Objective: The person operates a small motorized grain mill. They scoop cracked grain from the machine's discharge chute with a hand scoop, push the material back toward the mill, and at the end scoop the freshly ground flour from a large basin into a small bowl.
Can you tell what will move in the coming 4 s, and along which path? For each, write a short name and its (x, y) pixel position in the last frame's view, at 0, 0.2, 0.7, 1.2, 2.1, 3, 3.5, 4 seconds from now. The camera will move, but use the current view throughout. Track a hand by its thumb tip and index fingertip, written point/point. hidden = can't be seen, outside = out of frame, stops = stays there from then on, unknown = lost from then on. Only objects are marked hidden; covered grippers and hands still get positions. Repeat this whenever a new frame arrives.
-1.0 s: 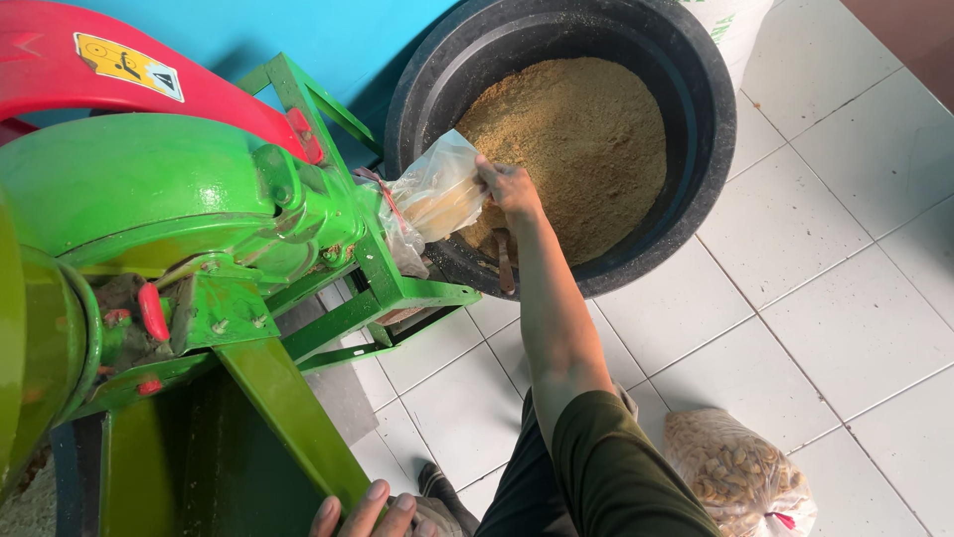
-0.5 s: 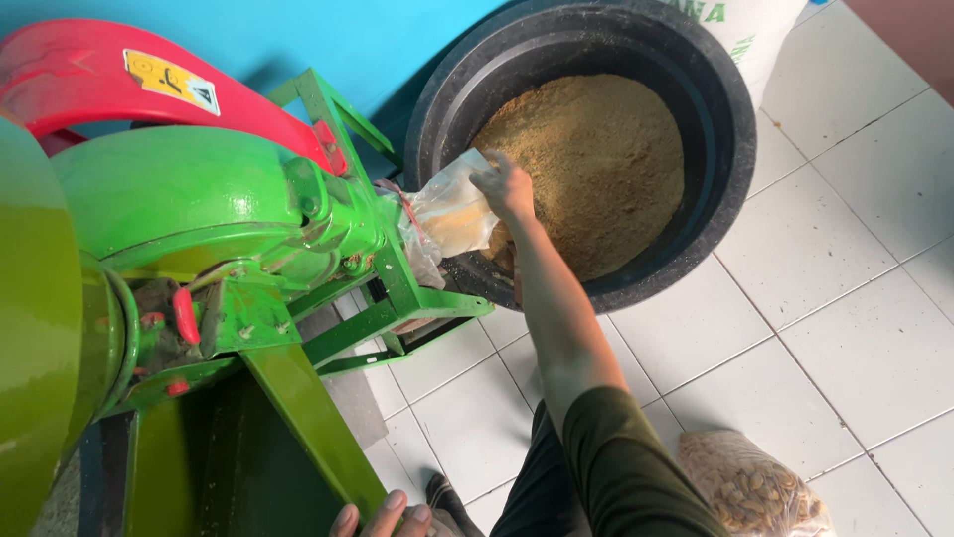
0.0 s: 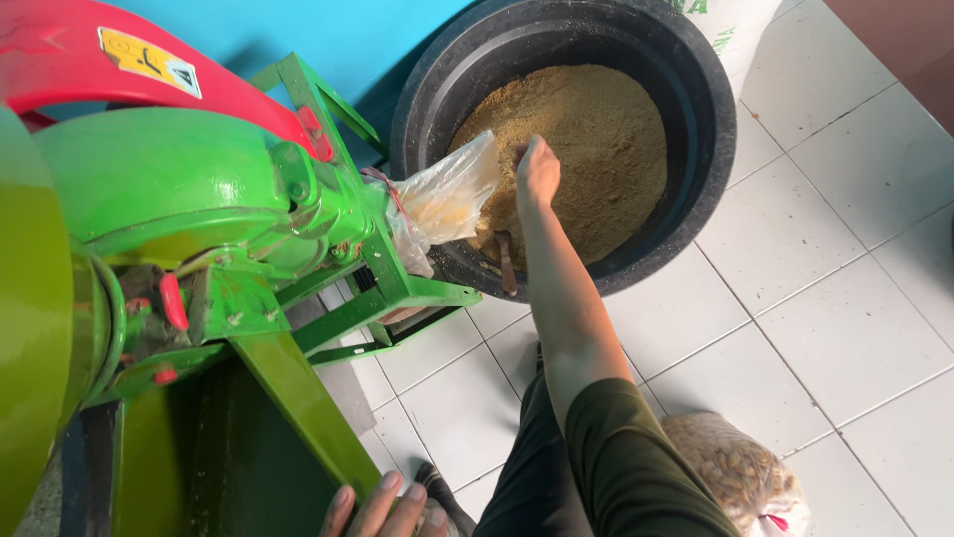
long wooden spatula: (505, 260) (505, 260) (529, 264) (585, 263) outside (220, 527) (269, 479) outside
left hand: (439, 524)/(432, 508) outside/(439, 502) outside/(445, 493) outside outside/(235, 526) (274, 536)/(268, 514) outside/(271, 521) outside/(206, 534)
right hand: (523, 120)/(508, 139) (494, 253)/(519, 263) (555, 277)/(563, 256) (622, 281)/(616, 263) outside (307, 519)/(306, 489) (348, 488)/(344, 442) outside/(321, 535)

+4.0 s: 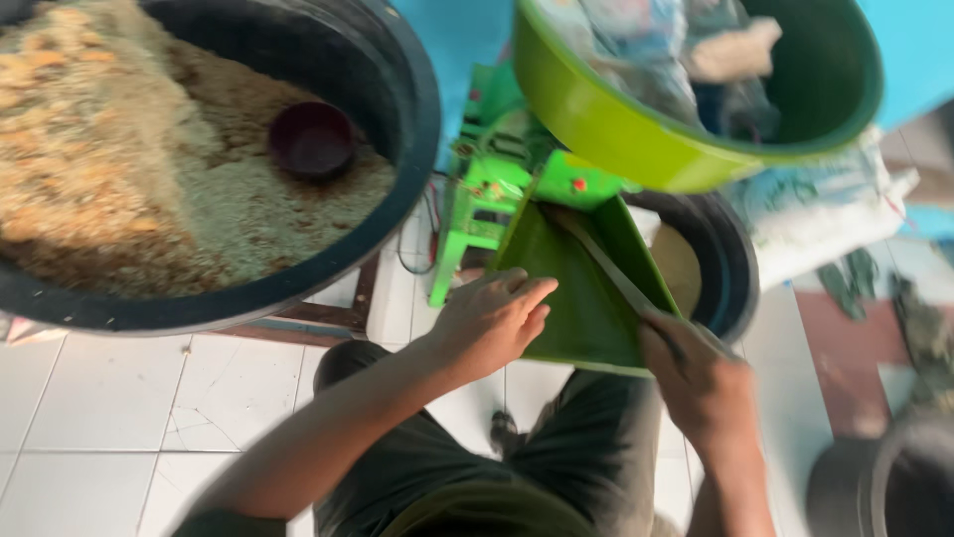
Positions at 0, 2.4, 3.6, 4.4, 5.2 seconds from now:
long wooden spatula: (622, 282) (658, 289) (655, 288) (669, 311) (751, 331)
small maroon bowl: (312, 140) (342, 163) (278, 152) (295, 152) (536, 237)
left hand: (542, 308)/(545, 283) (334, 180)/(349, 145) (257, 158)/(263, 151) (241, 142)/(261, 135) (502, 196)/(516, 174)
right hand: (654, 337)/(658, 314) (731, 330)/(730, 347) (722, 331)/(726, 340) (721, 366)/(747, 361) (878, 376)/(868, 377)

